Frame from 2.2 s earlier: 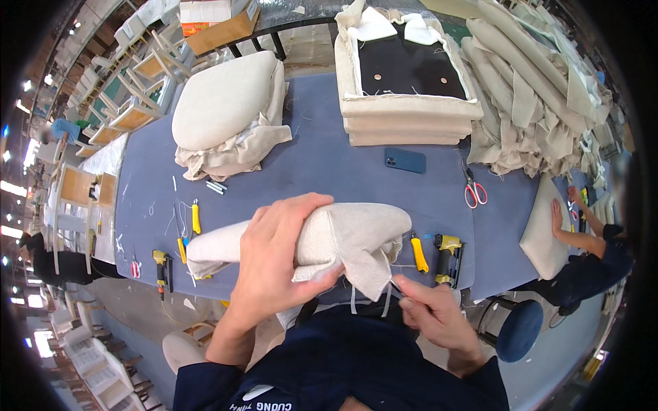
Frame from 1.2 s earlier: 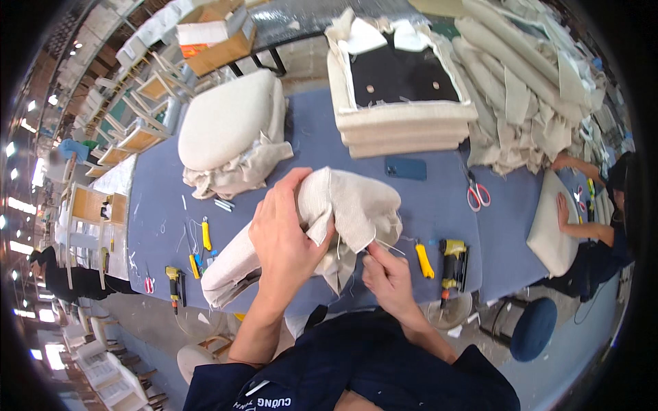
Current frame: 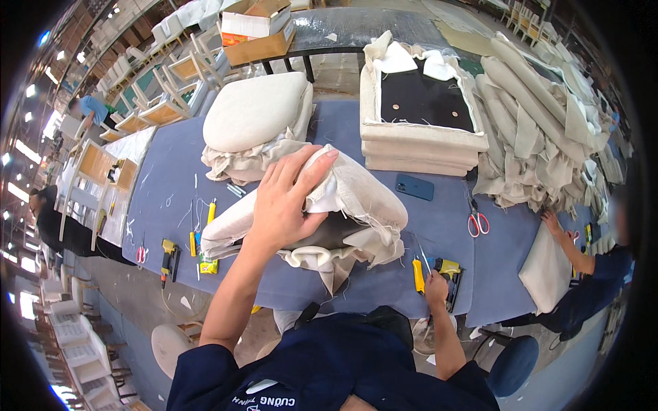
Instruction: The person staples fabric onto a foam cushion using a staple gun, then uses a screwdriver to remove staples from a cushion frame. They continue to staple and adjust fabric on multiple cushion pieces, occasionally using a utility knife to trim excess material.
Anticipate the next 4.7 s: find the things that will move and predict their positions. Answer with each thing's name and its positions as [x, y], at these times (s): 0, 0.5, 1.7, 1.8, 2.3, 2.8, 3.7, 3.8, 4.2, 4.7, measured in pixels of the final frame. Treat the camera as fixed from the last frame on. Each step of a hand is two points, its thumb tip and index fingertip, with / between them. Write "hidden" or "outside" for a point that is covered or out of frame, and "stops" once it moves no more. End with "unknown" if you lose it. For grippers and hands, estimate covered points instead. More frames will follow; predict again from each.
beige fabric-covered seat cushion: [314, 216] [329, 225] [319, 199] [319, 199] [313, 176] [308, 200] [322, 218] [319, 221] [292, 227] [305, 257]
left hand: [319, 206]/[336, 156] [346, 194]/[357, 171] [327, 180]/[327, 147] [328, 181]/[324, 152] [304, 166]/[306, 155] [320, 217]/[299, 184] [261, 180]/[239, 147] [256, 185]/[238, 151] [305, 229]/[275, 198] [343, 276]/[311, 269]
right hand: [428, 273]/[431, 274] [344, 220]/[388, 176] [340, 178]/[353, 148] [338, 181]/[352, 154] [317, 181]/[321, 162] [311, 239]/[310, 223] [417, 265]/[416, 261] [431, 263]/[432, 259] [435, 233]/[437, 233] [340, 260]/[351, 264]

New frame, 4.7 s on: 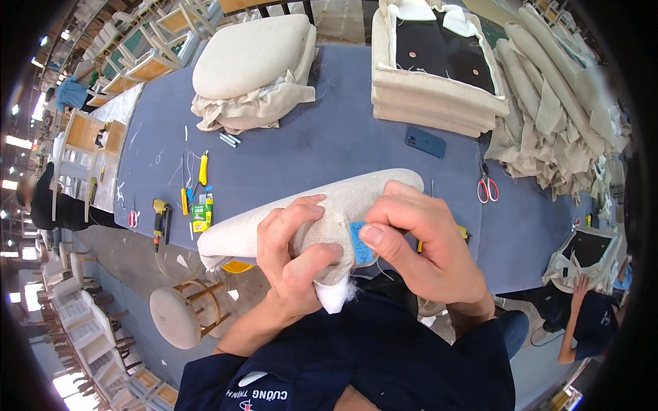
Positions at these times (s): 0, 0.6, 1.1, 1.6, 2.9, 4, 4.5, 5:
beige fabric-covered seat cushion: [314, 226] [312, 217] [315, 176] [337, 184] [335, 186] [266, 190] [264, 170] [294, 164]
yellow and black pneumatic staple gun: [462, 235] [462, 235] [449, 240] [464, 205] [428, 229] [469, 246] stops
small blue plastic piece: [361, 242] [375, 205] hidden hidden hidden hidden hidden hidden
left hand: [359, 248]/[324, 243] [342, 238]/[305, 226] [290, 150]/[311, 119] [319, 155]/[353, 116] [324, 168]/[333, 102] [202, 177]/[183, 168] [209, 128]/[184, 117] [262, 257]/[236, 225]
right hand: [364, 234]/[375, 238] [387, 186]/[389, 198] [448, 235]/[464, 230] [456, 223]/[475, 202] [422, 234]/[436, 204] [418, 192]/[419, 190] [404, 192]/[404, 190] [329, 209]/[334, 198]

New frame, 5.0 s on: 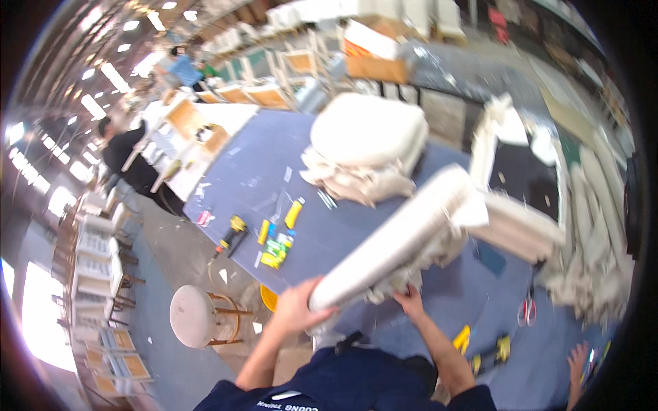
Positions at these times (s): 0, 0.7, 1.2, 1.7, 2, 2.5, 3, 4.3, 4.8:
beige fabric-covered seat cushion: [391, 247] [410, 247] [426, 291] [398, 278] [398, 278] [391, 293] [426, 282] [444, 280] [444, 291]
thin metal stuffing rod: hidden hidden hidden hidden [473, 193] [470, 202] [459, 270] [425, 270] hidden
tuft of white fiber stuffing: hidden [444, 312] [464, 221] [430, 199] [431, 198] [429, 205] [438, 249] hidden hidden
left hand: [333, 309]/[322, 275] [346, 261]/[307, 229] [457, 275]/[449, 223] [385, 175]/[396, 184] [354, 232]/[359, 222] [389, 282]/[395, 278] [425, 218]/[424, 232] [418, 238]/[412, 248] [456, 305]/[491, 274]
right hand: [390, 291]/[397, 283] [458, 320]/[455, 321] [485, 236]/[485, 227] [451, 203]/[450, 206] [441, 199]/[436, 196] [445, 206]/[436, 200] [436, 260]/[443, 250] [429, 286]/[423, 280] [453, 318]/[441, 317]

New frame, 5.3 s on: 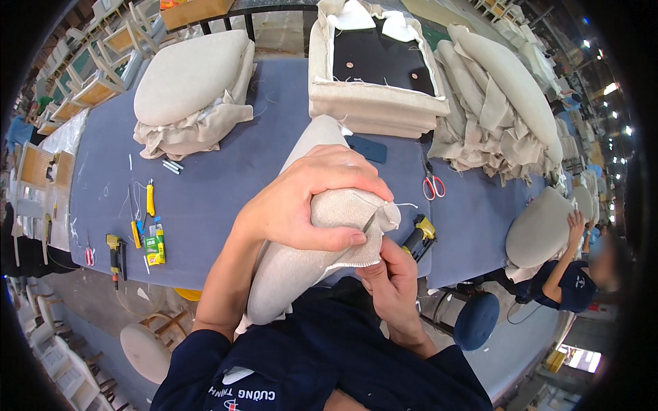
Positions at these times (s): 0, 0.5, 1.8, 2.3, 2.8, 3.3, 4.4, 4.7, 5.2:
beige fabric-covered seat cushion: [314, 221] [317, 218] [334, 219] [333, 221] [347, 227] [258, 233] [214, 263] [190, 262] [198, 258]
thin metal stuffing rod: hidden hidden hidden hidden hidden [416, 192] [194, 90] [187, 83] [225, 169]
tuft of white fiber stuffing: hidden hidden [369, 209] [357, 202] [354, 203] [225, 170] [183, 124] [168, 127] [218, 193]
left hand: [354, 243]/[382, 199] [355, 255]/[382, 218] [366, 268]/[395, 235] [358, 265]/[385, 230] [353, 261]/[380, 229] [225, 199]/[253, 146] [258, 271]/[222, 259] [228, 241]/[209, 234] [173, 199]/[189, 212]
right hand: [360, 255]/[352, 256] [368, 274]/[368, 278] [379, 280]/[364, 284] [366, 276]/[355, 277] [362, 282]/[346, 283] [392, 212]/[388, 209] [191, 123]/[174, 130] [178, 116]/[167, 119] [224, 197]/[225, 186]

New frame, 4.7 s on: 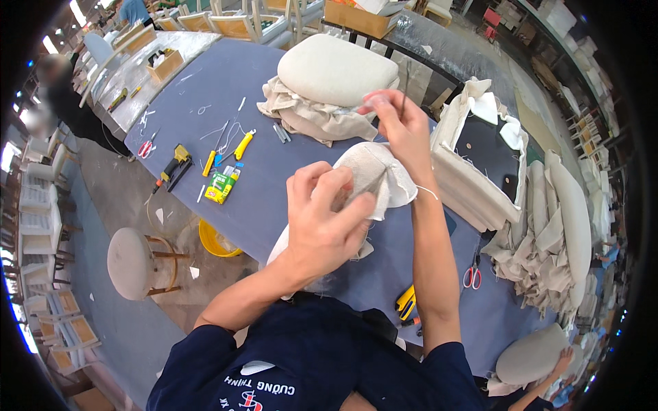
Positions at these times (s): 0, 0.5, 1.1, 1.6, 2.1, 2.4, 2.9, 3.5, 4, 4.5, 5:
beige fabric-covered seat cushion: [339, 211] [363, 208] [369, 201] [374, 202] [413, 229] [418, 231] [419, 232] [418, 239] [422, 238] [423, 237] [428, 240]
thin metal stuffing rod: [404, 90] [395, 166] [384, 193] [383, 202] hidden hidden hidden hidden hidden hidden hidden
tuft of white fiber stuffing: [367, 106] [380, 178] [377, 168] hidden hidden hidden hidden hidden hidden hidden hidden
left hand: [364, 216]/[366, 201] [362, 158]/[356, 175] [354, 152]/[342, 168] [379, 189]/[367, 185] [429, 256]/[466, 228] [435, 270]/[472, 245] [436, 282]/[471, 260] [437, 295]/[471, 278] [435, 295]/[470, 277] [436, 296]/[468, 279] [434, 294]/[464, 280]
right hand: [382, 105]/[370, 100] [381, 184]/[387, 177] [390, 219]/[382, 219] [391, 213]/[381, 217] [431, 277]/[420, 278] [438, 289]/[427, 282] [432, 311]/[424, 311] [433, 315]/[422, 321] [428, 320]/[418, 323] [430, 317]/[416, 317] [429, 317]/[415, 317]

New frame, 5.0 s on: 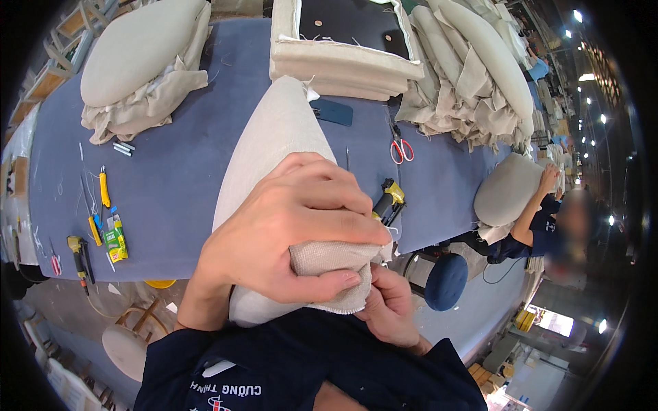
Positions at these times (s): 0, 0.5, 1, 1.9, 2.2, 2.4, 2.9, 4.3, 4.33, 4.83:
beige fabric-covered seat cushion: [290, 211] [294, 209] [307, 211] [180, 192] [169, 188] [170, 179] [168, 177] [198, 230] [198, 230] [167, 214]
thin metal stuffing rod: hidden hidden hidden [344, 189] [236, 190] [221, 191] hidden [205, 34] [205, 34] hidden
tuft of white fiber stuffing: hidden hidden hidden hidden hidden hidden [237, 189] [177, 80] [177, 79] [211, 88]
left hand: [340, 279]/[375, 242] [335, 284]/[374, 241] [336, 266]/[365, 234] [153, 238]/[74, 145] [107, 146]/[71, 119] [113, 125]/[78, 97] [131, 122]/[85, 88] [271, 217]/[223, 214] [269, 211]/[221, 210] [110, 173]/[130, 194]
right hand: [358, 288]/[342, 292] [355, 290]/[346, 287] [350, 284]/[334, 291] [326, 204]/[327, 201] [238, 199]/[240, 194] [230, 204]/[231, 191] [239, 183]/[232, 186] [182, 67]/[178, 68] [182, 65]/[178, 66] [224, 88]/[222, 71]

